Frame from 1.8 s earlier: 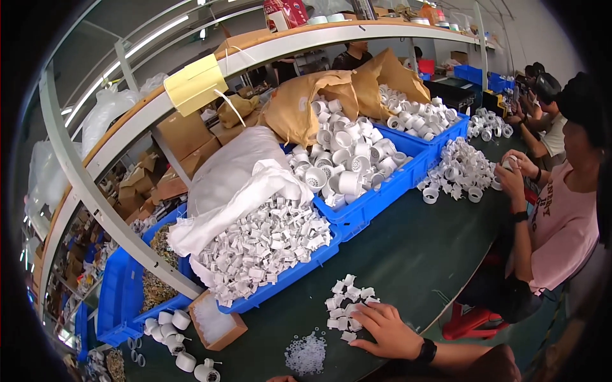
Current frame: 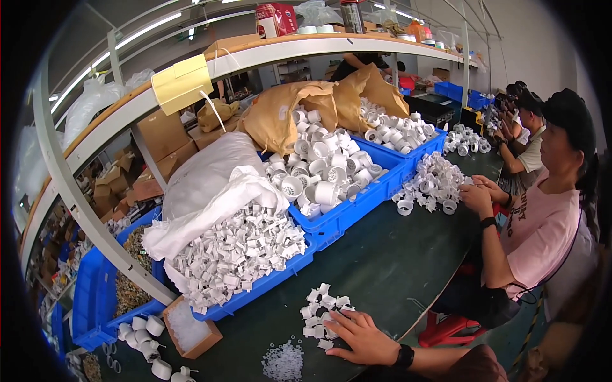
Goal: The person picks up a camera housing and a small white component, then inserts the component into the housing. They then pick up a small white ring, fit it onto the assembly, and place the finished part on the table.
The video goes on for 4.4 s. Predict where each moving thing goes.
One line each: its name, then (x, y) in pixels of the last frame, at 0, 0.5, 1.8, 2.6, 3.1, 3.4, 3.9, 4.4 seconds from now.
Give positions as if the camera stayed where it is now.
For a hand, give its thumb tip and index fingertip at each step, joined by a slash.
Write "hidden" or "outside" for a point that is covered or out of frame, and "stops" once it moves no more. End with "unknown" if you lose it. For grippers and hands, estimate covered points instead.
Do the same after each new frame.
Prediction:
white camera housing with wire: hidden hidden hidden hidden (431, 235) (431, 235) (412, 269) (330, 378)

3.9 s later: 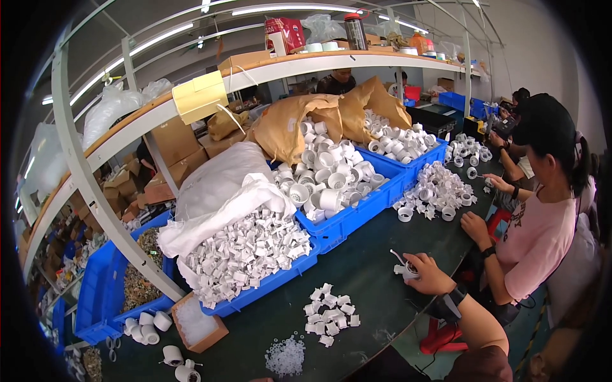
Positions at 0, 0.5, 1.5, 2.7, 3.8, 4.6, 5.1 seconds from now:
white camera housing with wire: (409, 272) (327, 366) outside outside outside outside outside
small white plastic clip: hidden hidden hidden hidden (344, 313) (299, 380) (305, 371)
left hand: (270, 381)/outside outside/(274, 381) outside outside outside outside outside
right hand: (405, 281)/(407, 254) (330, 373)/(313, 349) outside (316, 370)/(311, 364) (342, 323)/(334, 315) (307, 378)/(293, 374) (311, 379)/(297, 368)

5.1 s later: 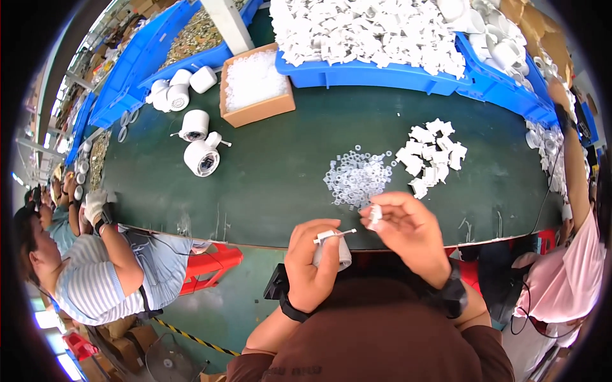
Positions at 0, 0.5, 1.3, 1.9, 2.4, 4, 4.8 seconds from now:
white camera housing with wire: (335, 252) (327, 241) (333, 254) (343, 242) (343, 244) (275, 213) (152, 144)
small white plastic clip: (375, 216) (340, 235) (327, 234) (345, 233) (348, 232) hidden hidden
left hand: (337, 241)/(337, 233) (328, 236)/(332, 212) (327, 239)/(327, 225) (341, 239)/(343, 224) (347, 240)/(346, 224) (288, 217)/(266, 191) (207, 163)/(189, 139)
right hand: (375, 231)/(368, 205) (348, 247)/(340, 220) (346, 236)/(340, 223) (390, 200)/(391, 192) (392, 193)/(392, 189) (372, 240)/(366, 237) (528, 183)/(543, 176)

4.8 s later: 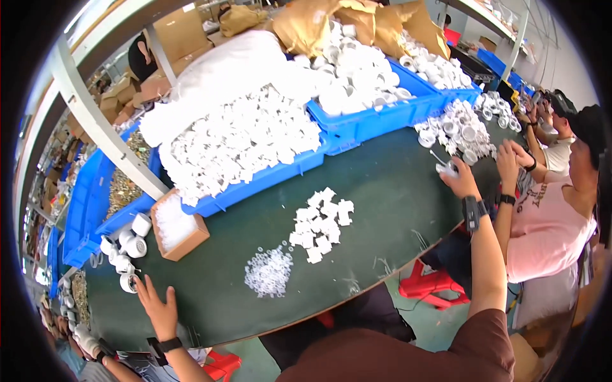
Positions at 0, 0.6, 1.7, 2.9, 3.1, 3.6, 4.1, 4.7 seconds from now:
white camera housing with wire: (447, 171) (262, 306) (245, 328) (262, 336) (272, 337) (260, 339) (241, 331) (248, 331)
small white plastic clip: hidden hidden hidden (313, 235) (283, 297) (283, 303) (268, 319) (266, 319)
left hand: (168, 293)/(147, 277) (299, 334)/(265, 298) (271, 321)/(269, 314) (271, 322)/(275, 318) (278, 322)/(284, 318) (273, 325)/(277, 319) (262, 324)/(259, 308) (276, 322)/(263, 310)
right hand: (442, 176)/(455, 158) (305, 320)/(283, 283) (280, 316)/(275, 314) (313, 244)/(309, 231) (293, 299)/(280, 292) (287, 310)/(273, 295) (275, 327)/(261, 309) (279, 323)/(265, 309)

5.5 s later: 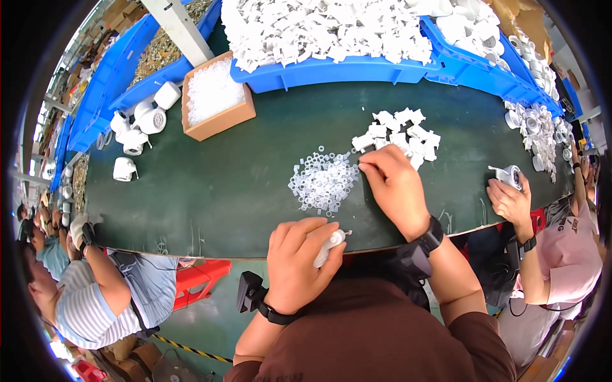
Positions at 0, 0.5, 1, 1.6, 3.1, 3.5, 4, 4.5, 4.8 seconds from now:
white camera housing with wire: (327, 251) (326, 253) (328, 253) (308, 258) (133, 158) stops
white camera housing with wire: (510, 178) (510, 178) (510, 178) (510, 178) (312, 243) (322, 246) stops
small translucent white ring: (359, 165) (337, 241) hidden hidden hidden hidden hidden hidden hidden
small pile of white plastic clips: (400, 136) (400, 136) (400, 136) (400, 136) (400, 136) (400, 136) (400, 136) (411, 136) (413, 144)
left hand: (334, 244)/(334, 227) (334, 247)/(330, 230) (332, 248)/(329, 233) (316, 254)/(315, 245) (311, 245)/(307, 219) (313, 241)/(316, 229) (325, 239)/(325, 233) stops
right hand: (368, 166)/(367, 160) (348, 240)/(341, 236) (339, 241)/(334, 231) (334, 243)/(328, 237) (333, 242)/(321, 223) (331, 238)/(326, 232) (364, 202)/(362, 186) (386, 164)/(375, 143) (395, 177)/(379, 160)

